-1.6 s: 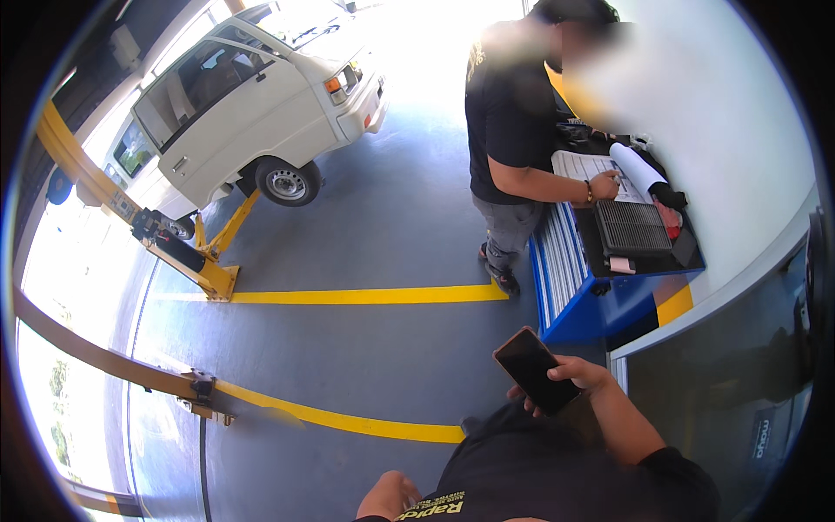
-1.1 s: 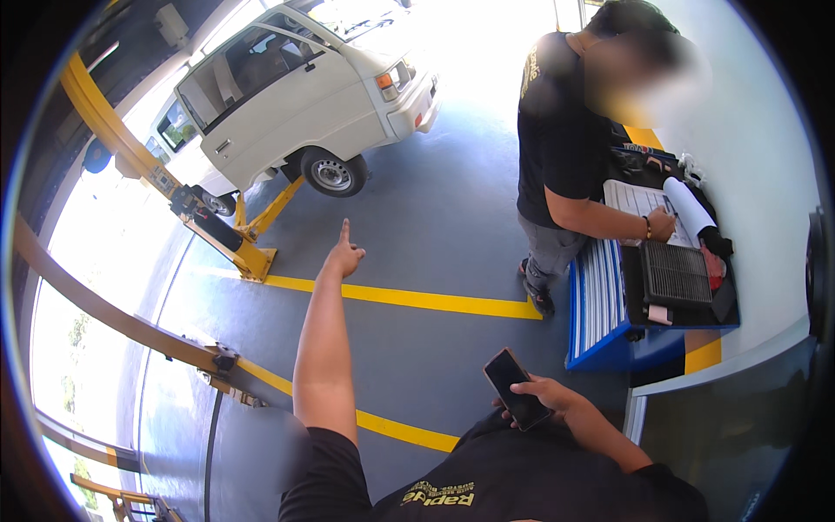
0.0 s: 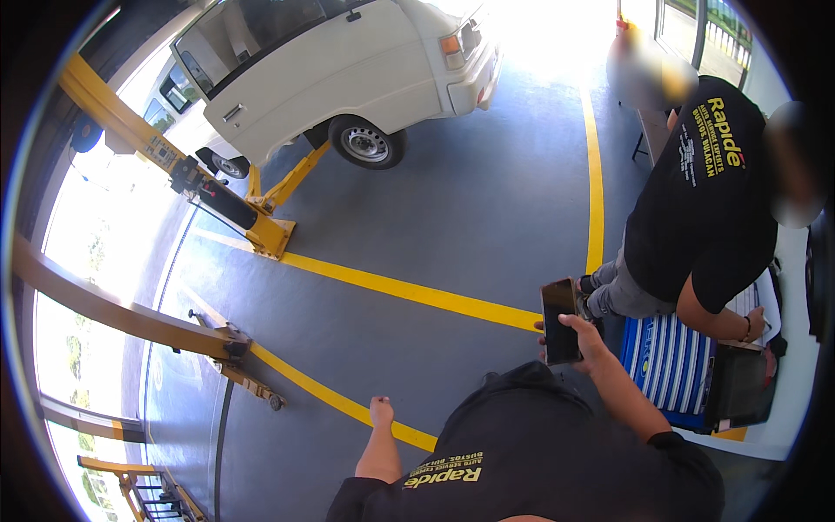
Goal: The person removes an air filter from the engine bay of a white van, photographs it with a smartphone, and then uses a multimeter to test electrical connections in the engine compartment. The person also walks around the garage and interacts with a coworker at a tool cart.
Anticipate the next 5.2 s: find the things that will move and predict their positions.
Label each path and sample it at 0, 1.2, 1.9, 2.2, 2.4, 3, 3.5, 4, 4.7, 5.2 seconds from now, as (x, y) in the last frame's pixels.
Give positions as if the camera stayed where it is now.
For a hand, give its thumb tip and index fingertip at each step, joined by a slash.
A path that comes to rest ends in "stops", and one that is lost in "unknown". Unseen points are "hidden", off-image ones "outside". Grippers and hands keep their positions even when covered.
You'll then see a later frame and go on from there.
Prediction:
smartphone in orange case: (561, 321) (563, 120) (619, 99) (645, 86) (650, 83) (617, 59) (599, 55) (605, 82) (585, 111) (563, 129)
left hand: (388, 398)/(385, 398) (434, 228)/(436, 229) (512, 118)/(514, 120) (539, 126)/(538, 131) (543, 125)/(541, 131) (581, 63)/(580, 65) (597, 24)/(592, 23) (610, 122)/(616, 129) (663, 196)/(665, 201) (661, 166)/(651, 166)
right hand: (562, 317)/(550, 314) (568, 115)/(553, 121) (631, 96)/(626, 101) (656, 85)/(650, 90) (662, 82)/(653, 85) (615, 51)/(613, 62) (603, 52)/(596, 59) (606, 81)/(601, 87) (589, 112)/(582, 119) (569, 126)/(564, 129)

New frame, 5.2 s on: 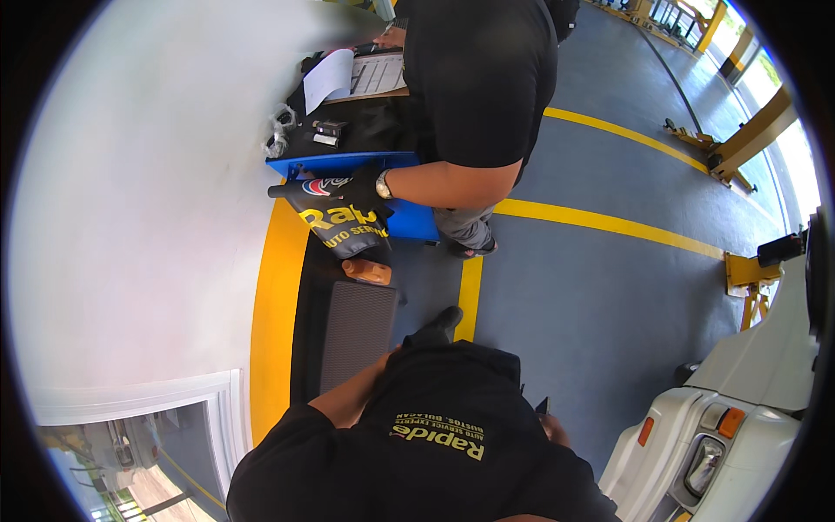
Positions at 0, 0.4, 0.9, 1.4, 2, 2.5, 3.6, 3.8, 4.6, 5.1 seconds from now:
smartphone in orange case: (541, 408) (543, 396) (517, 374) (516, 384) (535, 414) (606, 340) (694, 204) (683, 148) (639, 90) (586, 20)
left hand: (403, 339)/(412, 351) (387, 289)/(391, 295) (363, 287)/(364, 292) (388, 271)/(391, 273) (408, 315)/(412, 310) (485, 299)/(491, 295) (582, 180)/(579, 185) (582, 175)/(580, 179) (560, 59)/(558, 65) (527, 31)/(527, 35)
right hand: (533, 415)/(536, 415) (532, 402)/(533, 404) (503, 380)/(510, 381) (501, 390)/(510, 391) (526, 414)/(522, 416) (605, 333)/(601, 336) (692, 194)/(689, 205) (680, 141)/(679, 149) (635, 89)/(636, 96) (582, 18)/(584, 22)

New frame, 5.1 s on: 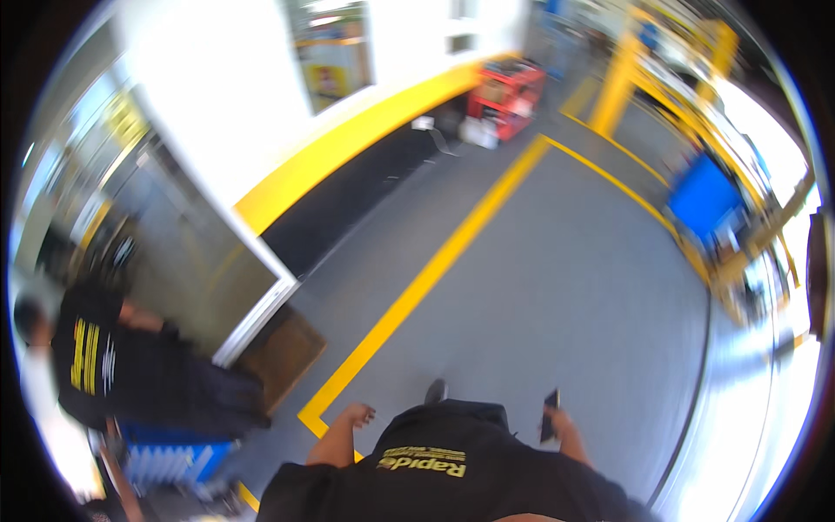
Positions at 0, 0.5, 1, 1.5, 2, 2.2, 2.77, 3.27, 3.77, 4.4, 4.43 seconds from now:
smartphone in orange case: (549, 415) (582, 274) (525, 157) (524, 102) (491, 121) (507, 140) (523, 75) (544, 73) (562, 84) (581, 109) (581, 109)
red multimeter with clamp leads: hidden hidden hidden (524, 61) (524, 61) (524, 61) (520, 70) (520, 70) (516, 21) (495, 4) (496, 3)
left hand: (373, 412)/(378, 410) (440, 283)/(438, 290) (476, 250)/(475, 256) (518, 97)/(517, 105) (495, 115)/(488, 120) (502, 129)/(497, 138) (518, 67)/(510, 76) (538, 69)/(535, 72) (555, 78)/(556, 86) (578, 107)/(573, 113) (579, 107)/(572, 113)
right hand: (544, 409)/(545, 411) (576, 265)/(576, 272) (520, 154)/(519, 159) (522, 104)/(524, 107) (521, 66)/(518, 72) (529, 64)/(527, 67) (514, 69)/(513, 73) (518, 65)/(518, 68) (511, 29)/(509, 28) (499, 7)/(499, 5) (500, 6)/(501, 4)

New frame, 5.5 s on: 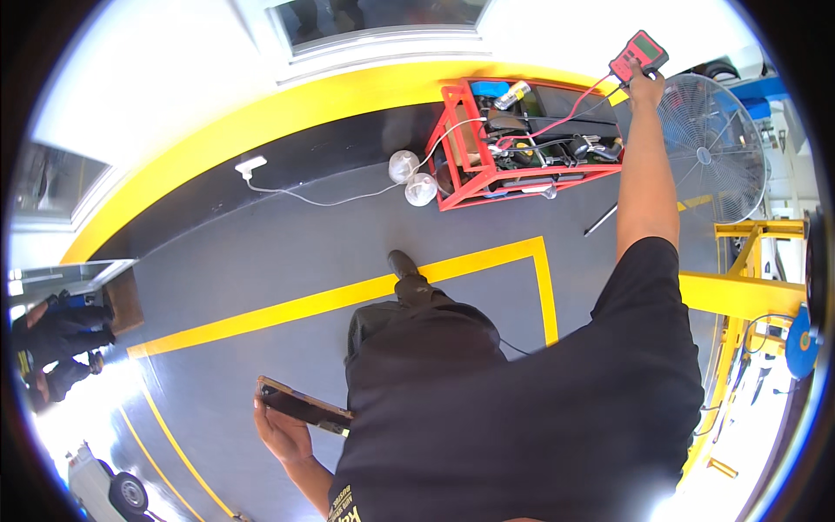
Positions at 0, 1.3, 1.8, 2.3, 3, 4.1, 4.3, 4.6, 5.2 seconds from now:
smartphone in orange case: (307, 407) (268, 450) (215, 475) (160, 474) (129, 483) hidden hidden hidden hidden
red multimeter with clamp leads: (638, 60) hidden hidden hidden (48, 389) (68, 435) (67, 435) hidden hidden
left hand: (253, 401)/(262, 380) (232, 443)/(232, 434) (209, 483)/(200, 465) (161, 486)/(157, 472) (132, 494)/(126, 476) (120, 470)/(127, 468) (112, 464)/(119, 464) (101, 457)/(108, 457) (79, 445)/(86, 448)

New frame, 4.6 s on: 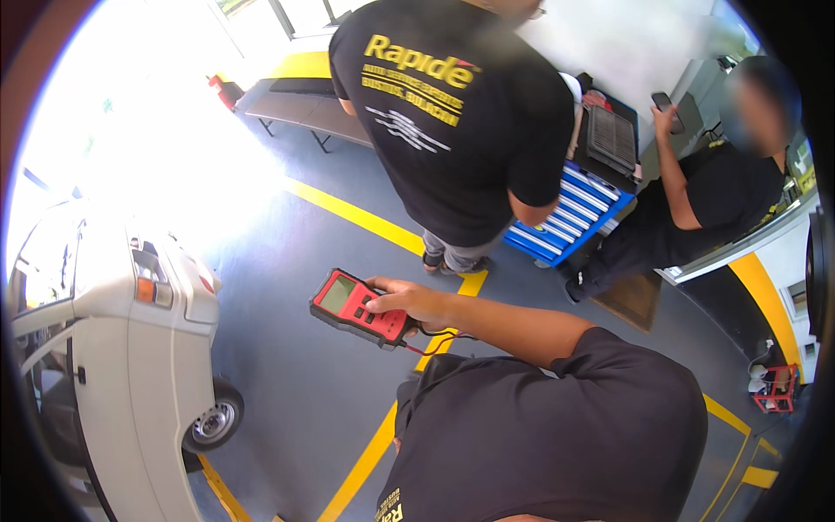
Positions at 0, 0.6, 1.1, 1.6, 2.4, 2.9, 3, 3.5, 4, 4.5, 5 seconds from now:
red multimeter with clamp leads: (361, 309) (294, 154) (212, 127) (175, 124) (145, 128) (140, 165) (136, 170) (114, 182) (104, 186) (97, 194) (88, 219)
left hand: (406, 432)/(415, 437) (270, 316)/(284, 337) (210, 224)/(216, 236) (167, 124)/(179, 123) (139, 117)/(132, 126) (119, 150)/(121, 154) (117, 154)/(118, 158) (102, 182)/(107, 178) (97, 191)/(104, 186) (93, 202)/(98, 195) (85, 225)/(87, 222)
right hand: (373, 302)/(362, 292) (296, 146)/(298, 147) (210, 120)/(219, 121) (172, 121)/(179, 121) (179, 142)/(181, 142) (182, 137)/(186, 137) (177, 141)/(181, 140) (126, 165)/(127, 168) (105, 175)/(105, 177) (96, 192)/(94, 195) (87, 218)/(86, 222)

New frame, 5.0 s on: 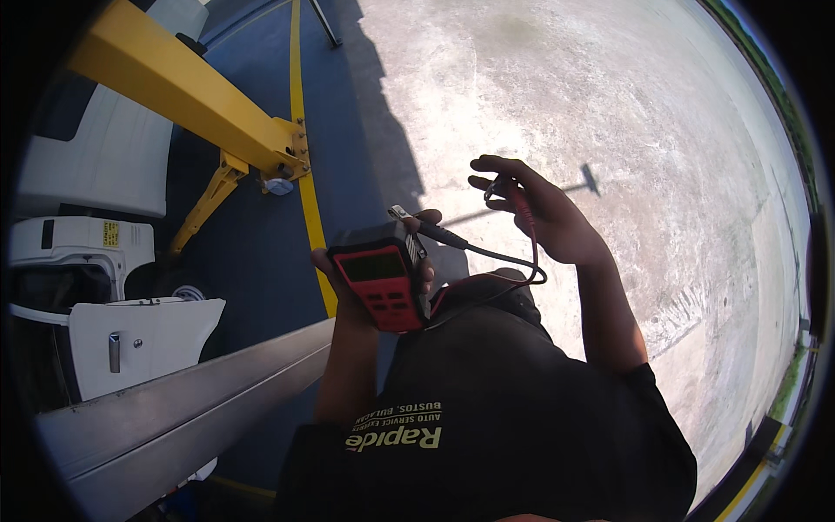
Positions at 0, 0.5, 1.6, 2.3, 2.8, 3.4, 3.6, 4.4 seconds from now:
red multimeter with clamp leads: (382, 278) (289, 146) (145, 236) (84, 343) (106, 376) (119, 344) (119, 333) (117, 321)
left hand: (297, 257)/(407, 222) (222, 167)/(288, 104) (110, 254)/(125, 212) (77, 364)/(74, 338) (96, 395)/(91, 369) (102, 370)/(95, 349) (102, 359)/(95, 339) (102, 346)/(100, 326)
right hand: (510, 198)/(482, 163) (357, 95)/(319, 85) (147, 191)/(147, 195) (93, 271)/(96, 276) (98, 301)/(102, 299) (103, 267)/(97, 267) (102, 261)/(97, 263) (97, 260)/(98, 258)

